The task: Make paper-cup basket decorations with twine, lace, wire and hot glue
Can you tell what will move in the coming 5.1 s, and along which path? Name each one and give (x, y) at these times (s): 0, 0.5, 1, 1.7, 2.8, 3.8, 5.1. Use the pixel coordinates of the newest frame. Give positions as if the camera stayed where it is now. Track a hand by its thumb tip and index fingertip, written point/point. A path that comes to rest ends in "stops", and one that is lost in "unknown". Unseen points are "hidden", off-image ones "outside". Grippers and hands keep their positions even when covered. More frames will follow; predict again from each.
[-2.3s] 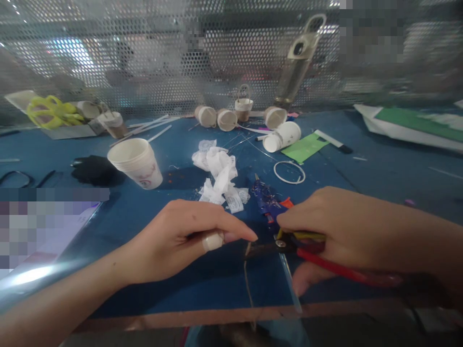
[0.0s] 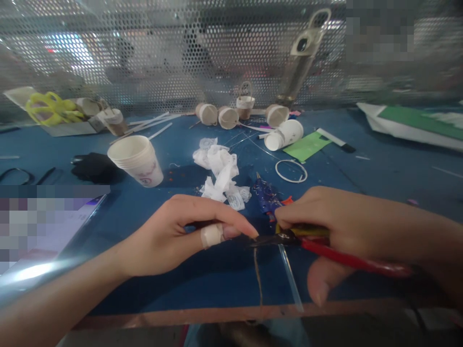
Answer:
red and yellow handled scissors: (302, 241) (301, 244) (301, 169) (279, 166) stops
twine-wrapped wire: (247, 236) (248, 238) (231, 210) (240, 213) (245, 224) (248, 224) (249, 222)
left hand: (236, 231)/(258, 237) (236, 233)/(257, 241) (229, 206)/(241, 211) (234, 210)/(246, 217) (245, 221)/(252, 229) (248, 224)/(247, 228) (241, 226)/(261, 221)
right hand: (295, 291)/(301, 246) (290, 276)/(305, 251) (271, 180)/(296, 181) (272, 186)/(269, 179) (262, 220)/(253, 227) (267, 224)/(256, 227) (260, 220)/(260, 216)

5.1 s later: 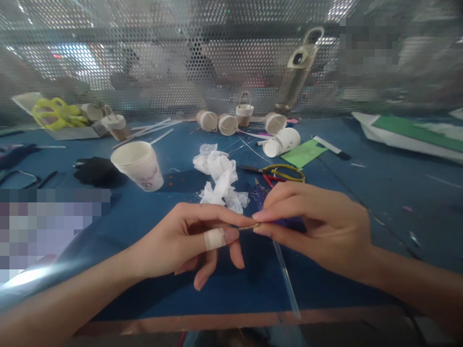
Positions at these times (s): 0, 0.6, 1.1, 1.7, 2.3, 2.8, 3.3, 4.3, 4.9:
twine-wrapped wire: (246, 227) (248, 231) (247, 230) (246, 226) (245, 225) (242, 221) (243, 225) (248, 250) (252, 237)
left hand: (239, 231)/(258, 226) (244, 234)/(264, 225) (244, 236)/(262, 225) (242, 230)/(259, 222) (242, 228)/(258, 224) (229, 227)/(243, 225) (229, 228)/(244, 229) (239, 248)/(254, 255) (245, 236)/(258, 240)
right hand: (257, 225)/(256, 222) (258, 231)/(260, 219) (261, 229)/(263, 227) (255, 231)/(261, 220) (259, 222)/(257, 225) (258, 223)/(254, 226) (255, 228)/(254, 230) (265, 253)/(263, 254) (267, 239)/(268, 240)

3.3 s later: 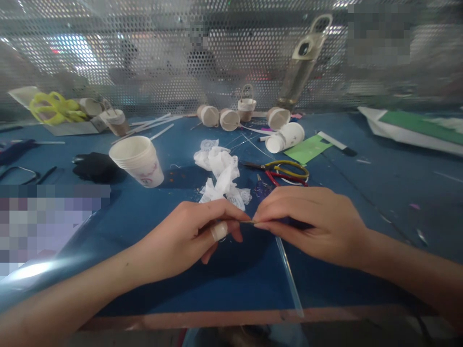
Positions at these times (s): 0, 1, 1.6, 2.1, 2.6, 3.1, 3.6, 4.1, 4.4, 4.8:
twine-wrapped wire: (246, 222) (252, 248) (256, 235) (254, 226) (257, 237) (260, 258) (258, 250) (257, 236) (266, 237) (271, 239)
left hand: (231, 225)/(247, 227) (242, 246)/(258, 254) (248, 234)/(262, 238) (242, 230)/(266, 220) (246, 234)/(258, 241) (247, 251)/(260, 261) (245, 246)/(260, 257) (249, 238)/(263, 240) (241, 245)/(270, 239) (231, 245)/(263, 242)
right hand: (259, 225)/(257, 228) (269, 252)/(268, 253) (272, 237)/(273, 238) (265, 222)/(271, 225) (273, 238)/(272, 240) (279, 254)/(274, 260) (274, 252)/(272, 252) (273, 234)/(279, 239) (273, 237)/(285, 246) (272, 253)/(286, 247)

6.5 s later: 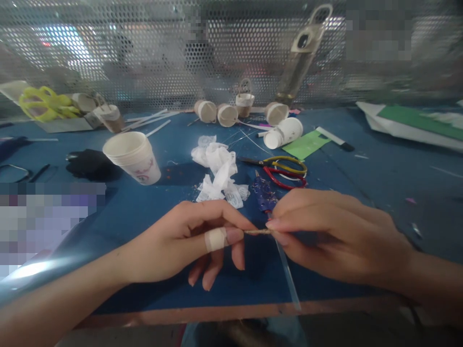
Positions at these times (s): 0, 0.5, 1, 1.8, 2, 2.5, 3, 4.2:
twine-wrapped wire: (254, 232) (252, 236) (252, 251) (253, 235) (253, 228) (262, 227) (263, 221) (253, 224)
left hand: (244, 235)/(254, 243) (242, 232)/(251, 246) (241, 245)/(253, 262) (244, 239)/(259, 240) (242, 236)/(261, 228) (216, 229)/(264, 225) (223, 228)/(264, 220) (241, 225)/(264, 223)
right hand: (274, 222)/(269, 237) (275, 232)/(265, 240) (277, 248)/(262, 246) (271, 227)/(267, 243) (270, 222)/(270, 233) (269, 223)/(272, 228) (266, 221)/(270, 225) (270, 236)/(265, 240)

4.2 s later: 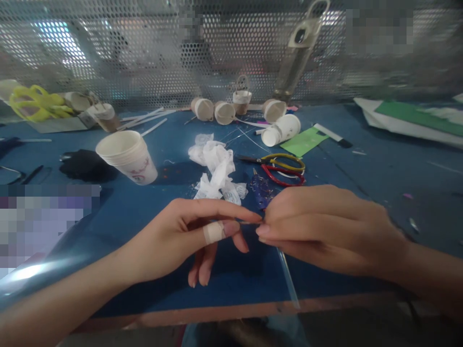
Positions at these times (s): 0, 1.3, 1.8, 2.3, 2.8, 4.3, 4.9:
twine-wrapped wire: (250, 223) (249, 235) (253, 213) (248, 231) (245, 221) (249, 236) (245, 218)
left hand: (237, 224)/(260, 221) (245, 236)/(261, 232) (226, 235)/(251, 220) (247, 238)/(248, 257) (228, 231)/(234, 223) (239, 248)/(271, 220) (238, 228)/(259, 209)
right hand: (267, 235)/(261, 239) (268, 234)/(259, 239) (257, 217)/(259, 218) (261, 230)/(260, 228) (254, 219)/(254, 220) (267, 225)/(273, 226) (261, 213)/(266, 214)

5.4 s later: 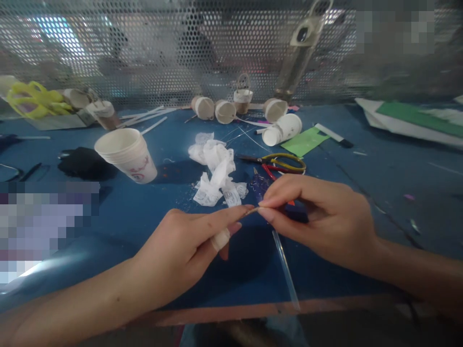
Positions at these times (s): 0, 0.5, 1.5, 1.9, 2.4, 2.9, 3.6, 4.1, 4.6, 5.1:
twine-wrapped wire: (250, 212) (250, 221) (246, 217) (245, 216) (246, 228) stops
left hand: (231, 226)/(256, 208) (239, 227)/(264, 212) (224, 226)/(236, 223) (226, 223)/(234, 220) (237, 230)/(239, 232) (234, 233)/(243, 235) (239, 232)/(248, 233) (233, 230)/(244, 234) (233, 230)/(243, 233) (227, 228)/(243, 229)
right hand: (262, 208)/(269, 214) (265, 214)/(267, 219) (259, 215)/(260, 218) (258, 214)/(260, 219) (255, 225)/(255, 229) (254, 229)/(254, 232) (256, 228)/(255, 233) (253, 228)/(252, 232) (252, 229)/(251, 228) (251, 229)/(248, 225)

